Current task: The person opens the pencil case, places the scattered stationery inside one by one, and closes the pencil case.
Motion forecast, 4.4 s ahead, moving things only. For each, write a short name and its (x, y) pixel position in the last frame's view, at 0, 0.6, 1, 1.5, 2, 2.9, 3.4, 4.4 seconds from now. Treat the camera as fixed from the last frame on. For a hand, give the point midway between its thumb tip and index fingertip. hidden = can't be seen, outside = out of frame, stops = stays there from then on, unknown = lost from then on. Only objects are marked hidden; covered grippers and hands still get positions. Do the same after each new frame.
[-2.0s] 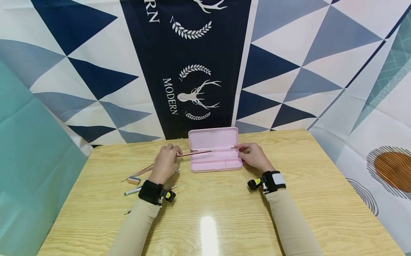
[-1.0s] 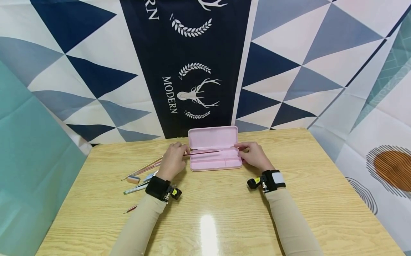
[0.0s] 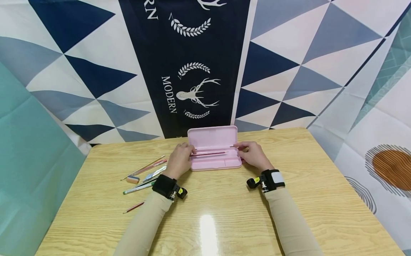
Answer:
red striped pencil: (207, 154) (211, 152) (213, 152) (215, 153) stops
left hand: (198, 156) (202, 156) (204, 155) (206, 156) stops

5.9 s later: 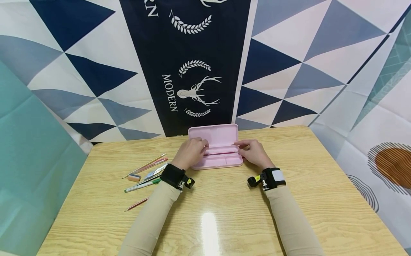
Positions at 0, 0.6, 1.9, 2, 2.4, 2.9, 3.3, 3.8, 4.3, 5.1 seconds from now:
left hand: (213, 148) (213, 144) (205, 148) (204, 148) (199, 150) (194, 152) (189, 154) (184, 155) (178, 158) (169, 160)

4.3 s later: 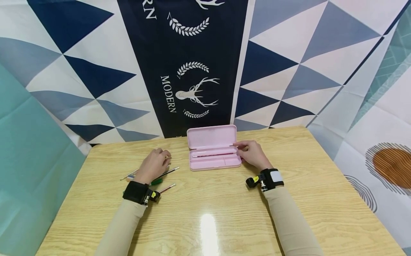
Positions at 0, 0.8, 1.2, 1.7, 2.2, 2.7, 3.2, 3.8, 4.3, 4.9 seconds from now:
left hand: (176, 159) (167, 161) (164, 162) (156, 164) (147, 165) (142, 167) stops

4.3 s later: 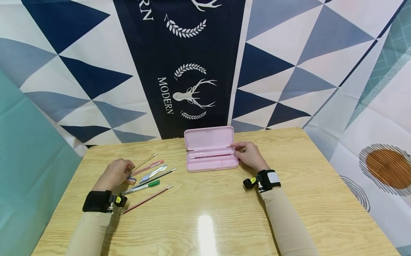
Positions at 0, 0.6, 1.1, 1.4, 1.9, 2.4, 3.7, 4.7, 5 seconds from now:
yellow pencil: (138, 166) (137, 166) (137, 167) (138, 168) (139, 168) (138, 165) (139, 156) (143, 155) (146, 154)
left hand: (139, 171) (139, 170) (138, 170) (139, 171) (139, 171) (138, 169) (136, 163) (141, 161) (143, 160)

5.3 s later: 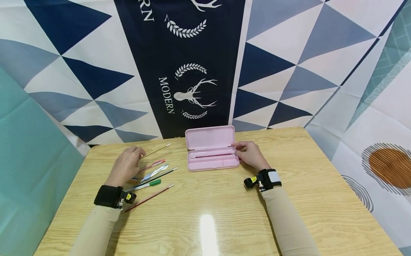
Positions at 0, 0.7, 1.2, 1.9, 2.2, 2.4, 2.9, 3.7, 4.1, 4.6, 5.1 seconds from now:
yellow pencil: (150, 154) (154, 153) (158, 154) (164, 156) (167, 156) (169, 156) (171, 155) (178, 153) (183, 155) (186, 153) (191, 152)
left hand: (148, 160) (152, 160) (160, 162) (164, 161) (165, 161) (166, 161) (168, 160) (175, 158) (178, 157) (183, 155) (187, 154)

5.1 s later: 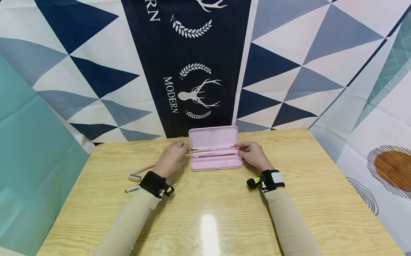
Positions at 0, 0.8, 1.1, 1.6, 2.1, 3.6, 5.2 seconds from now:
yellow pencil: (195, 151) (201, 151) (205, 151) (208, 153) (214, 153) (216, 153) hidden
left hand: (190, 154) (197, 152) (198, 152) (202, 152) (208, 151) (212, 152) unknown

